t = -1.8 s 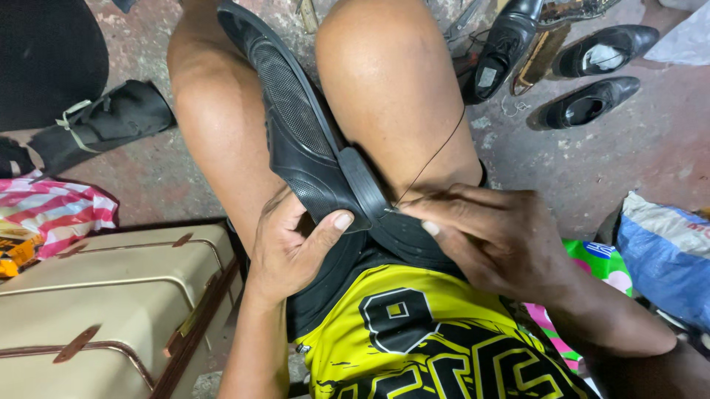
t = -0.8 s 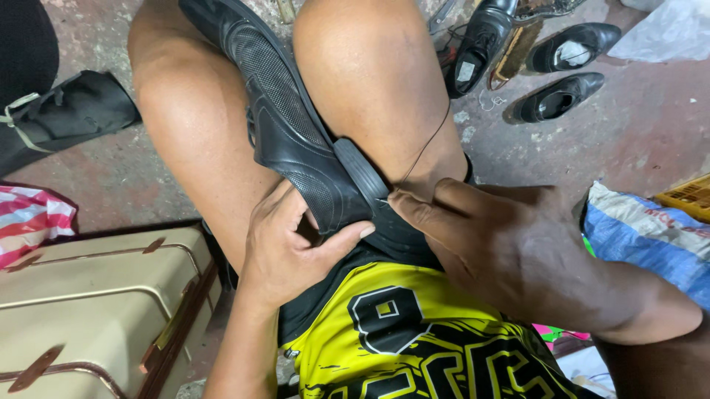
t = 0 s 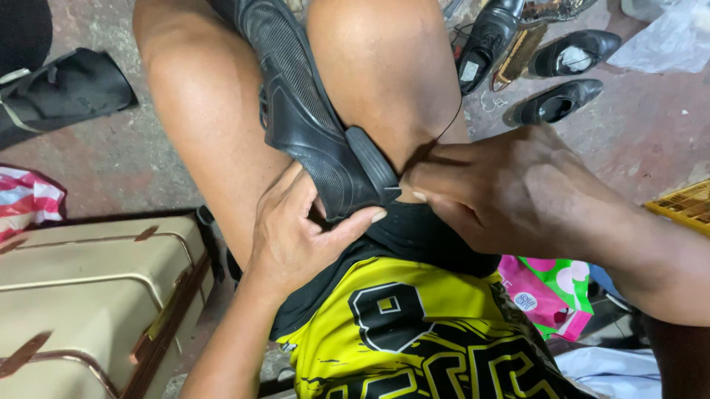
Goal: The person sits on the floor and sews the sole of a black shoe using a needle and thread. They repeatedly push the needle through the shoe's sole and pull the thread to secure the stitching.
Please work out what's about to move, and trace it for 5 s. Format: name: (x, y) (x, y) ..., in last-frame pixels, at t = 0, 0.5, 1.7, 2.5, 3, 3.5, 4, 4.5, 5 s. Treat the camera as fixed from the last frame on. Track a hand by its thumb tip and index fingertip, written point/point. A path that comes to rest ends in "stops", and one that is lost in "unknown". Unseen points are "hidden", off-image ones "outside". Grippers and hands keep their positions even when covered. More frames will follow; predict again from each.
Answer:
black leather lace-up shoe: (302, 111) (302, 118) (300, 109) (295, 108) (292, 105) (287, 110) (294, 108) (290, 109) (296, 106)
brass-handled stitching awl: (399, 190) (393, 190) (441, 175) (435, 181) (401, 190) (396, 192) (401, 188) (514, 151) (435, 210)
black sewing thread: (446, 127) (446, 127) (246, 207) (319, 220) (455, 123) (446, 128) (452, 123) (427, 167) (441, 161)
left hand: (378, 214)/(348, 176) (376, 213)/(348, 169) (184, 215)/(194, 219) (292, 189)/(308, 188) (324, 208)/(341, 201) (321, 216)/(336, 209) (329, 212)/(345, 201) (301, 201)/(298, 183) (377, 222)/(374, 216)
right hand: (433, 194)/(422, 188) (410, 190)/(418, 189) (409, 185)/(426, 179) (409, 192)/(419, 184) (406, 198)/(416, 189) (404, 201)/(415, 192) (396, 203)/(422, 178) (458, 166)/(529, 161) (423, 237)/(460, 201)

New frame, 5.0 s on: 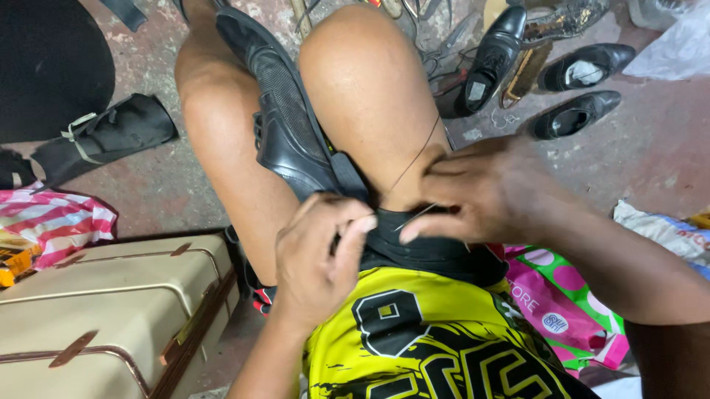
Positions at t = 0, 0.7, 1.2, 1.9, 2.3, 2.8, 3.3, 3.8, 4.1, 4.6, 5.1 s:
black leather lace-up shoe: (288, 120) (293, 125) (284, 118) (292, 129) (293, 122) (301, 130) (298, 126) (296, 127) (295, 125) (297, 128) (296, 122)
brass-handled stitching awl: (424, 212) (379, 229) (395, 218) (417, 204) (398, 193) (403, 193) (446, 208) (484, 186) (469, 190) (439, 198) (403, 176)
black sewing thread: (413, 162) (434, 160) (410, 162) (417, 156) (426, 148) (277, 211) (419, 166) (419, 198) (421, 170) (432, 156) (431, 140)
left hand: (364, 221)/(361, 215) (384, 236)/(350, 165) (389, 246)/(334, 158) (304, 206)/(299, 184) (302, 206)/(265, 238) (240, 216)/(228, 205) (327, 216)/(309, 215) (327, 213)/(320, 211) (328, 214)/(318, 215) (328, 211)/(312, 219) (329, 211)/(329, 198)
right hand: (413, 238)/(448, 203) (365, 242)/(363, 220) (621, 22)/(621, 20) (392, 245)/(383, 182) (361, 220)/(358, 167) (364, 221)/(363, 169) (430, 245)/(415, 162) (468, 200)/(468, 193) (476, 184)/(486, 140) (408, 206)/(419, 208) (381, 184)/(390, 198)

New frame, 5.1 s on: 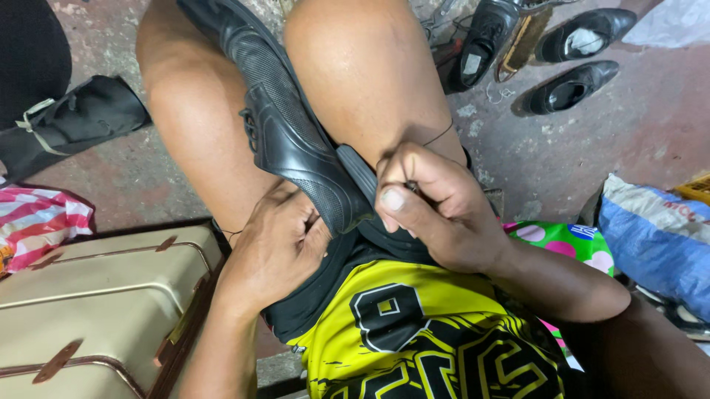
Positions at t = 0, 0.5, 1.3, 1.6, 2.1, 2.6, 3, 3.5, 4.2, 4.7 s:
black leather lace-up shoe: (286, 122) (272, 109) (282, 139) (294, 165) (316, 149) (316, 137) (327, 138) (301, 144) (319, 124) (294, 143)
brass-handled stitching awl: (408, 186) (333, 164) (452, 175) (376, 176) (390, 223) (387, 196) (384, 173) (380, 145) (384, 145) (376, 155)
black sewing thread: (435, 137) (426, 138) (397, 191) (455, 168) (518, 193) (518, 199) (519, 206) (488, 186) (446, 145) (446, 145)
left hand: (327, 218)/(326, 204) (325, 217)/(326, 203) (333, 229)/(325, 229) (337, 242)/(345, 229) (342, 249)/(325, 202) (405, 367)/(385, 370) (227, 344)/(211, 346) (396, 276)/(385, 259) (366, 219)/(367, 209) (361, 210)/(366, 183)
right hand: (385, 195)/(395, 209) (302, 166)/(331, 170) (413, 174)/(427, 183) (380, 199)/(379, 207) (386, 192)/(351, 178) (411, 175)/(372, 170) (414, 170)/(374, 164) (396, 168)/(354, 157) (375, 163)/(365, 125) (371, 177)/(351, 140)

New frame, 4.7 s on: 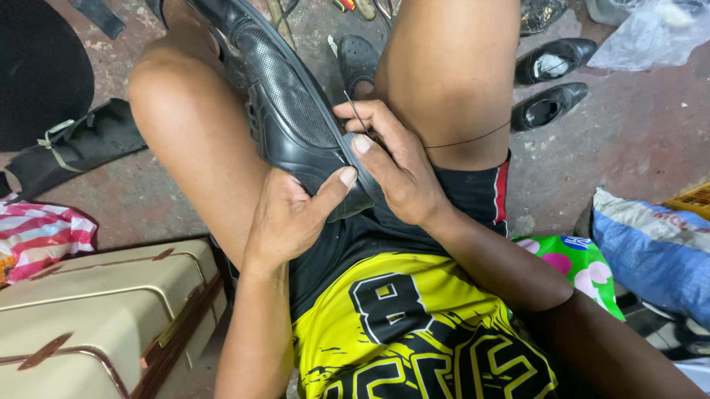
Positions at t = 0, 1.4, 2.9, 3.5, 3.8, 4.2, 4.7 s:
black leather lace-up shoe: (291, 111) (272, 90) (275, 85) (276, 83) (274, 91) (267, 90) (274, 93)
brass-handled stitching awl: (364, 124) (415, 154) (363, 157) (357, 151) (355, 154) (348, 155) (346, 155)
left hand: (351, 174)/(356, 152) (325, 157)/(321, 152) (330, 149)/(320, 145) (328, 144)/(322, 147) (331, 150)/(310, 170) (312, 153)/(317, 154) (311, 154)/(316, 147)
right hand: (359, 140)/(343, 114) (397, 153)/(379, 120) (389, 178)/(367, 150) (394, 182)/(367, 148) (383, 176)/(365, 154) (376, 178)/(365, 159) (392, 174)/(379, 162)

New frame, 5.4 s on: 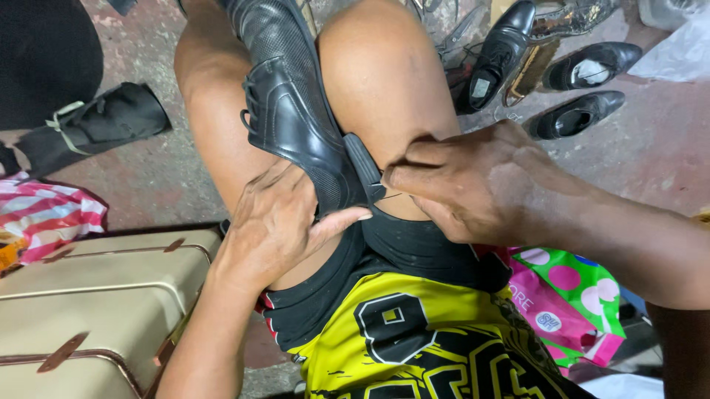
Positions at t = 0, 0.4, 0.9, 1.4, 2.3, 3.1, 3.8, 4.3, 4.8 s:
black leather lace-up shoe: (295, 109) (288, 109) (273, 112) (360, 103) (312, 111) (302, 117) (297, 123) (309, 121) (304, 130)
brass-handled stitching awl: (380, 183) (371, 183) (425, 185) (480, 188) (404, 198) (450, 170) (488, 148) (441, 200) (396, 224)
black sewing thread: (390, 196) hidden hidden hidden (308, 220) (365, 197) (417, 178) (412, 202) (314, 227)
left hand: (364, 217)/(313, 189) (357, 217)/(303, 210) (353, 211)/(321, 174) (317, 244)/(325, 225) (335, 208)/(329, 210) (321, 216)/(317, 218) (301, 205)/(302, 194) (380, 223)/(378, 221) (289, 237)/(279, 211)
right hand: (417, 193)/(393, 179) (407, 191)/(394, 180) (361, 189)/(358, 170) (447, 192)/(457, 190) (410, 205)/(415, 197) (415, 215)/(405, 188) (447, 170)/(510, 151) (418, 238)/(453, 196) (390, 218)/(385, 204)

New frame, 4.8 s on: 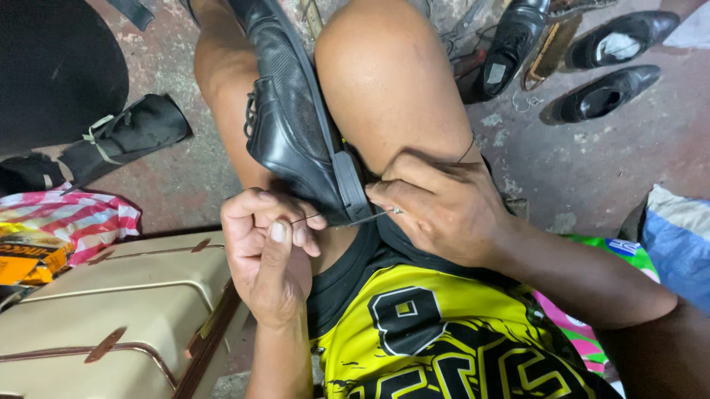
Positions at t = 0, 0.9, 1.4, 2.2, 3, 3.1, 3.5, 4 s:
black leather lace-up shoe: (293, 120) (288, 104) (287, 110) (302, 113) (300, 109) (300, 110) (301, 116) (294, 121)
brass-handled stitching awl: (388, 212) hidden hidden (402, 183) (402, 181) (411, 191) (404, 180) (464, 153)
black sewing thread: (308, 217) (391, 231) (414, 138) (435, 113) (438, 115) (441, 115) (454, 113) (446, 107)
left hand: (281, 226)/(272, 201) (389, 231)/(309, 158) (390, 229)/(315, 149) (318, 198)/(307, 192) (324, 203)/(324, 179) (332, 205)/(332, 188) (319, 198)/(292, 216) (322, 208)/(330, 193)
right hand: (383, 206)/(376, 192) (382, 195)/(383, 179) (566, 86)/(560, 77) (365, 231)/(372, 150) (360, 216)/(364, 144) (380, 240)/(378, 138) (398, 214)/(393, 150) (441, 170)/(445, 181)

